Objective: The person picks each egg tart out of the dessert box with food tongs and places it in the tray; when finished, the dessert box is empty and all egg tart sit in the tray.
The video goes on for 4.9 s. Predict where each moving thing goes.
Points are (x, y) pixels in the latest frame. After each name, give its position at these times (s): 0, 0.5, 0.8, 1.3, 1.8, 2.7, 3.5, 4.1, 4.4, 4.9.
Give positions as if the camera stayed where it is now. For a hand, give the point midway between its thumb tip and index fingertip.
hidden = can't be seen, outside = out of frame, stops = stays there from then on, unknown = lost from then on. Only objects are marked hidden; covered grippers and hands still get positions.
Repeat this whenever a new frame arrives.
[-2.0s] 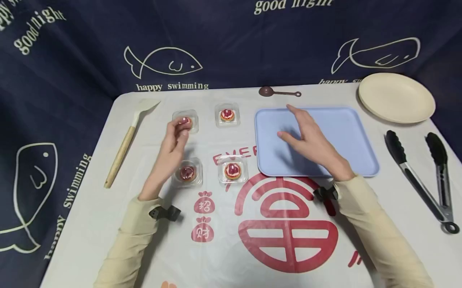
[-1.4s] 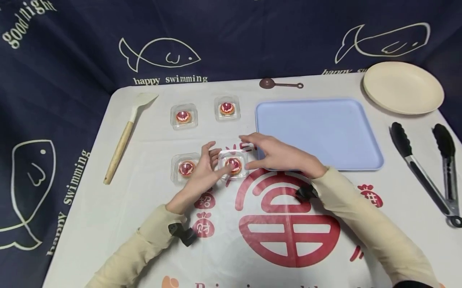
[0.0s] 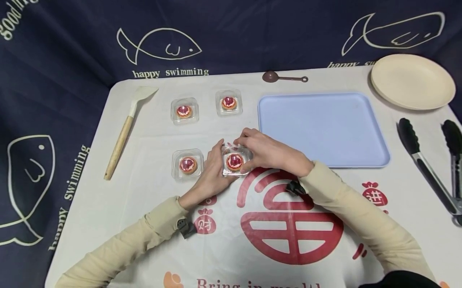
clear plastic dessert box lid: (235, 159) (234, 159) (234, 159) (233, 156) (231, 165) (240, 197) (236, 203) stops
left hand: (235, 157) (235, 157) (236, 157) (231, 154) (235, 166) (237, 202) (188, 146) (185, 165) (187, 164) (190, 160)
right hand: (242, 159) (241, 159) (241, 159) (243, 147) (248, 163) (251, 203) (221, 154) (196, 157) (197, 161) (200, 160)

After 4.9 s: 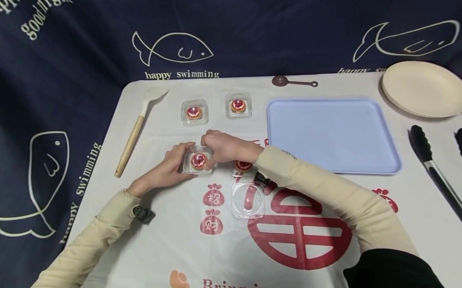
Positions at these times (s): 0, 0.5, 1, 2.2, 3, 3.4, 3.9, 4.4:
clear plastic dessert box lid: (199, 160) (198, 159) (197, 160) (192, 161) (198, 190) (199, 197) stops
left hand: (199, 160) (198, 159) (198, 160) (187, 151) (196, 193) (197, 200) (195, 194) (208, 125)
right hand: (209, 161) (208, 160) (209, 159) (200, 156) (208, 193) (212, 205) (212, 196) (237, 111)

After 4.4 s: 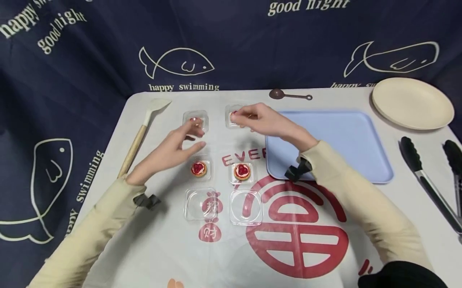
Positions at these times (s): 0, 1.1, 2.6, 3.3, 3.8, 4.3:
clear plastic dessert box lid: (234, 116) (237, 115) (238, 113) (238, 108) (239, 107) (235, 125)
left hand: (208, 134) (237, 118) (239, 117) (239, 109) (239, 106) (233, 123)
right hand: (236, 121) (246, 112) (244, 111) (243, 106) (245, 107) (244, 124)

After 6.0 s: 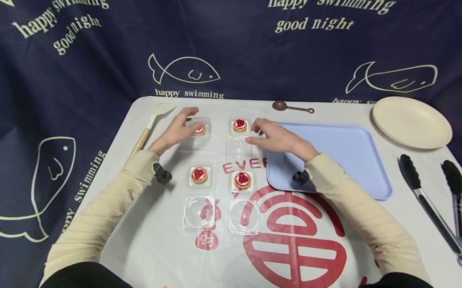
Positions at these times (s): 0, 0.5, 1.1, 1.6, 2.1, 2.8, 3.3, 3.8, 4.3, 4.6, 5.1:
clear plastic dessert box lid: (199, 127) (198, 128) (197, 127) (196, 127) (196, 126) (197, 126) (196, 125) (197, 123) (193, 119) (195, 120) (193, 135)
left hand: (205, 117) (196, 128) (199, 129) (200, 128) (200, 128) (201, 128) (200, 127) (197, 124) (193, 119) (194, 119) (192, 132)
right hand: (254, 136) (233, 119) (208, 120) (206, 126) (206, 124) (207, 124) (207, 123) (206, 122) (204, 112) (205, 116) (203, 131)

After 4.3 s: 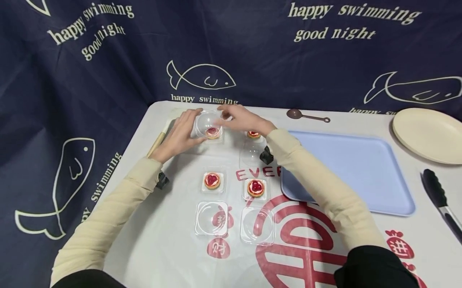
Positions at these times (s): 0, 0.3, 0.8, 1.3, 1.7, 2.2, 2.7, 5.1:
clear plastic dessert box lid: (209, 125) (211, 126) (208, 140) (213, 150) stops
black and steel food tongs: (449, 216) (449, 216) (449, 216) (449, 216) (449, 216) (449, 216) (449, 216) (431, 184)
left hand: (208, 124) (209, 124) (207, 138) (211, 153) (211, 152) (207, 149) (242, 167) (254, 187)
right hand: (219, 118) (221, 122) (218, 137) (221, 150) (223, 153) (225, 150) (240, 136) (427, 188)

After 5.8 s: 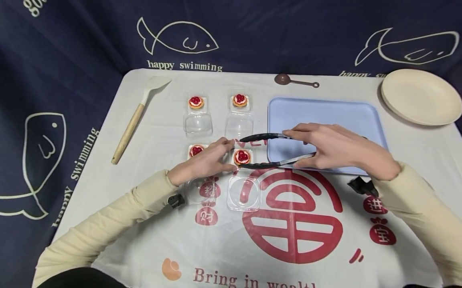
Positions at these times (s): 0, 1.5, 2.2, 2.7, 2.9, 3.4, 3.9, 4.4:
black and steel food tongs: (296, 149) (322, 128) (335, 123) (339, 123) (341, 123) (315, 131) (267, 144) (243, 139)
egg tart with red topping: (242, 158) (273, 124) (293, 117) stops
left hand: (240, 154) (241, 156) (240, 155) (241, 157) (240, 153) (201, 143) (190, 151) (191, 151)
right hand: (294, 151) (322, 132) (336, 124) (339, 123) (341, 121) (317, 130) (264, 144) (239, 141)

